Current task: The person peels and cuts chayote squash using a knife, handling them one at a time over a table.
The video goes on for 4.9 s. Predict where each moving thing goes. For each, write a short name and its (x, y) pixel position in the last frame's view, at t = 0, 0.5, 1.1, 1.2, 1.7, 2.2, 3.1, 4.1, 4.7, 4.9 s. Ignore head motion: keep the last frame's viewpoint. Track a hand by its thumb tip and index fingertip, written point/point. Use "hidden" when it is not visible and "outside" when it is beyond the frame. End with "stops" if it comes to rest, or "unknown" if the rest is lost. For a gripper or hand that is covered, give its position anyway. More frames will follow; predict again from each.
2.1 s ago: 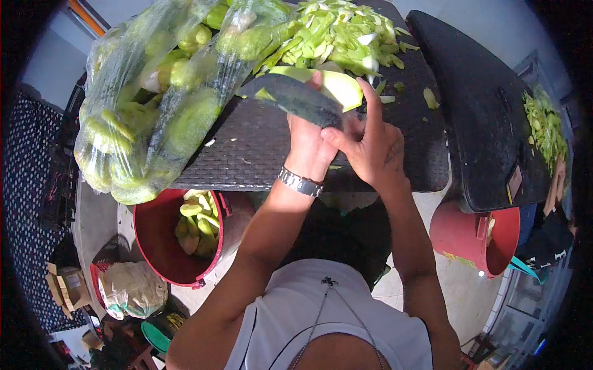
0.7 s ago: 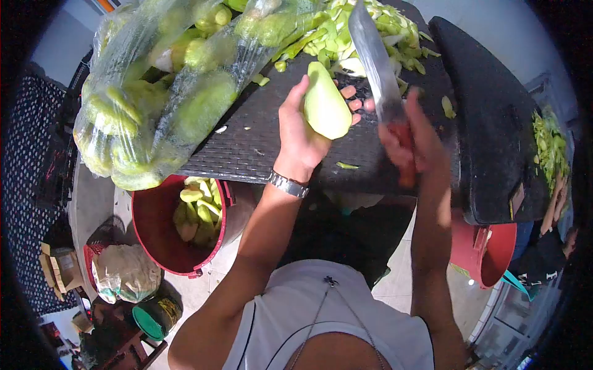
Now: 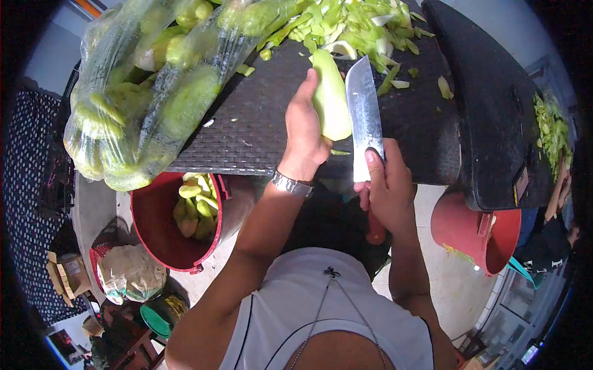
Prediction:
large knife with reddish handle: (368, 143) (365, 153) (361, 155) (360, 159) (347, 131) (330, 132) (334, 131) (340, 104) (381, 103) (356, 131)
long peeled pale chayote piece: (331, 97) (338, 101) (338, 103) (327, 94) (328, 89) (331, 93) (339, 105) (325, 96) (323, 97) (314, 99)
left hand: (311, 70)/(335, 70) (319, 75)/(348, 80) (321, 78)/(355, 89) (307, 67)/(340, 73) (289, 69)/(339, 73) (288, 71)/(342, 78) (313, 100)/(354, 100) (325, 90)/(335, 76) (310, 87)/(335, 77) (287, 79)/(315, 72)
right hand: (370, 152)/(369, 154) (364, 162)/(364, 168) (362, 163)/(357, 164) (364, 173)/(360, 176) (347, 161)/(368, 152) (335, 165)/(355, 147) (336, 159)/(363, 136) (350, 148)/(358, 108) (379, 125)/(364, 138) (365, 143)/(360, 152)

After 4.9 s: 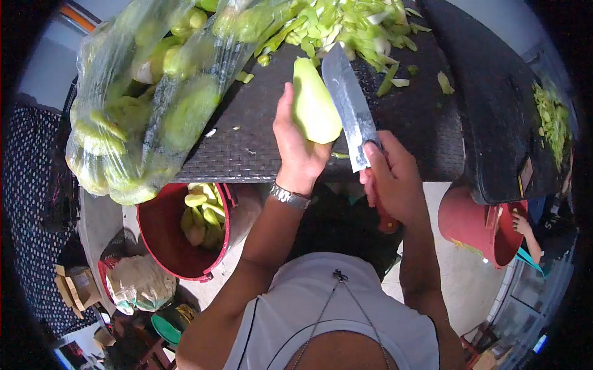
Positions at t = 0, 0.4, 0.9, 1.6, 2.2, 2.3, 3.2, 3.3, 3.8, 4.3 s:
large knife with reddish handle: (359, 134) (363, 136) (364, 136) (358, 139) (356, 142) (357, 143) (316, 146) (317, 145) (324, 146) (318, 129)
long peeled pale chayote piece: (315, 104) (322, 106) (326, 108) (335, 115) (333, 111) (332, 112) (320, 105) (317, 105) (312, 100) (326, 113)
left hand: (287, 85)/(315, 76) (296, 89)/(322, 82) (300, 91)/(325, 85) (318, 93)/(354, 96) (312, 88)/(344, 95) (314, 88)/(344, 94) (280, 93)/(329, 90) (279, 95)/(328, 92) (275, 91)/(325, 86) (299, 109)/(334, 102)
right hand: (369, 146)/(365, 155) (369, 150)/(368, 159) (370, 150)/(364, 160) (361, 150)/(357, 164) (363, 151)/(358, 166) (363, 151)/(360, 169) (327, 175)/(352, 167) (326, 175)/(349, 166) (333, 171)/(354, 164) (334, 156)/(353, 153)

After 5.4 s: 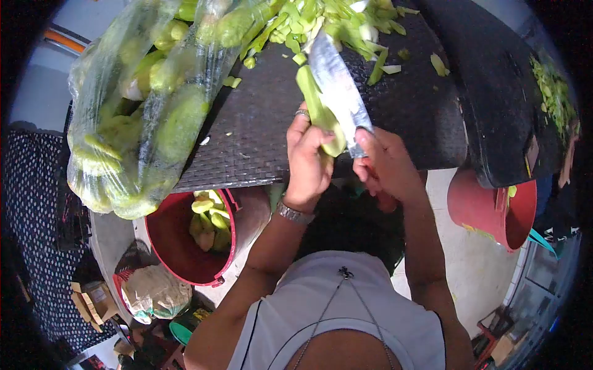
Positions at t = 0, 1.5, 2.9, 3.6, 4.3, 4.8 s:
large knife with reddish handle: (352, 113) (356, 41) (355, 60) (361, 72) (365, 78) (363, 76)
long peeled pale chayote piece: (320, 111) (309, 124) (322, 127) (187, 256) hidden hidden
green chayote: (145, 76) (145, 76) (145, 76) (145, 76) (131, 53) (121, 32)
left hand: (327, 132)/(326, 95) (299, 93)/(329, 89) (340, 155)/(335, 124) (182, 243)/(168, 230) (182, 69)/(186, 57) (101, 10)/(110, 10)
right hand: (357, 131)/(351, 150) (360, 70)/(379, 77) (381, 83)/(387, 68) (373, 93)/(389, 81) (378, 100)/(393, 81) (377, 98)/(393, 83)

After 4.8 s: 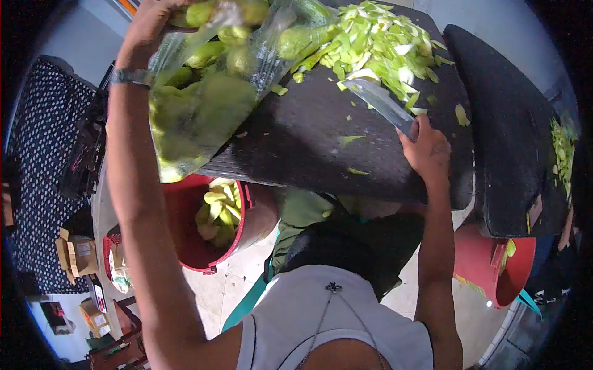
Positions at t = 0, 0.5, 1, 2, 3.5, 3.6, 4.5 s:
large knife with reddish handle: (394, 113) (407, 98) (398, 135) (368, 153) (450, 141) (455, 143) hidden
green chayote: (204, 13) (319, 74) (340, 124) (341, 129) (325, 114) stops
moldy chayote end piece: hidden hidden hidden (378, 128) (396, 128) (399, 127) hidden
left hand: outside (288, 62)/(324, 58) (340, 107)/(324, 111) (353, 136)/(346, 127) (375, 166)/(400, 116) (377, 161)/(404, 116) unknown
right hand: (402, 134)/(417, 123) (406, 124)/(418, 129) (396, 157)/(391, 155) (362, 183)/(370, 177) (444, 153)/(441, 165) (449, 153)/(443, 164) unknown

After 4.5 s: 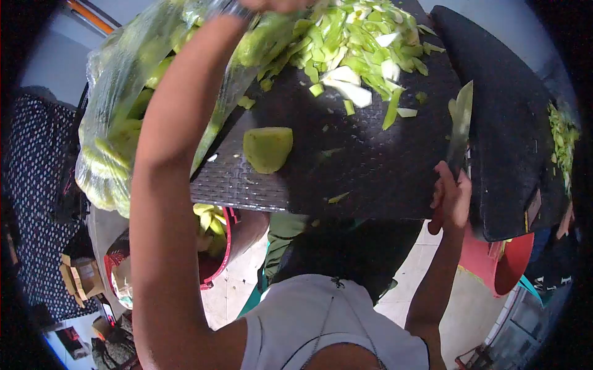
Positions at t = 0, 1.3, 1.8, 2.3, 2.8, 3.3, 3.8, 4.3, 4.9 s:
large knife with reddish handle: hidden (390, 156) (328, 179) (327, 181) (343, 145) (363, 86) (305, 145) (312, 173) (353, 97)
green chayote: (268, 149) (342, 168) (336, 169) (342, 171) (367, 164) (366, 160) (327, 158) (347, 173) (329, 156)

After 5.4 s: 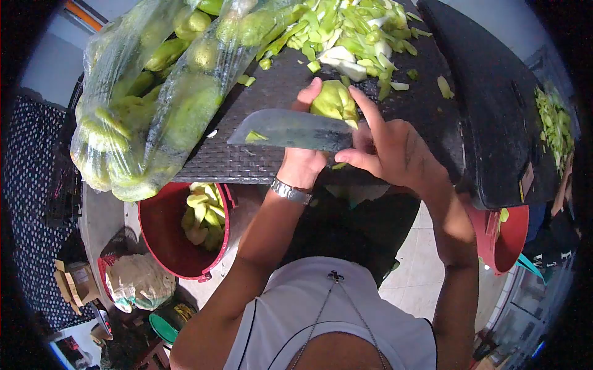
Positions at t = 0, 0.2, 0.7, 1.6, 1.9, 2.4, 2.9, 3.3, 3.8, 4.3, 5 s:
large knife with reddish handle: (313, 133) (320, 133) (316, 132) (310, 121) (320, 125) (350, 73) (315, 115) (317, 124) (322, 124) (351, 67) (353, 64)
green chayote: (335, 107) (342, 112) (342, 111) (338, 111) (346, 114) (351, 124) (335, 125) (344, 135) (345, 138) (331, 118) (322, 131)
left hand: (310, 80)/(340, 88) (320, 87)/(346, 97) (318, 83)/(344, 92) (312, 86)/(338, 92) (325, 93)/(329, 99) (336, 92)/(355, 101) (304, 91)/(333, 93) (313, 101)/(337, 105) (323, 109)/(341, 109) (299, 82)/(342, 91) (297, 102)/(333, 108)
right hand: (341, 163)/(357, 91) (353, 154)/(358, 89) (345, 165)/(364, 94) (340, 152)/(357, 94) (351, 150)/(361, 92) (370, 92)/(365, 77) (343, 154)/(357, 92) (351, 158)/(367, 96) (352, 157)/(366, 109) (370, 74)/(373, 74) (374, 72)/(389, 63)

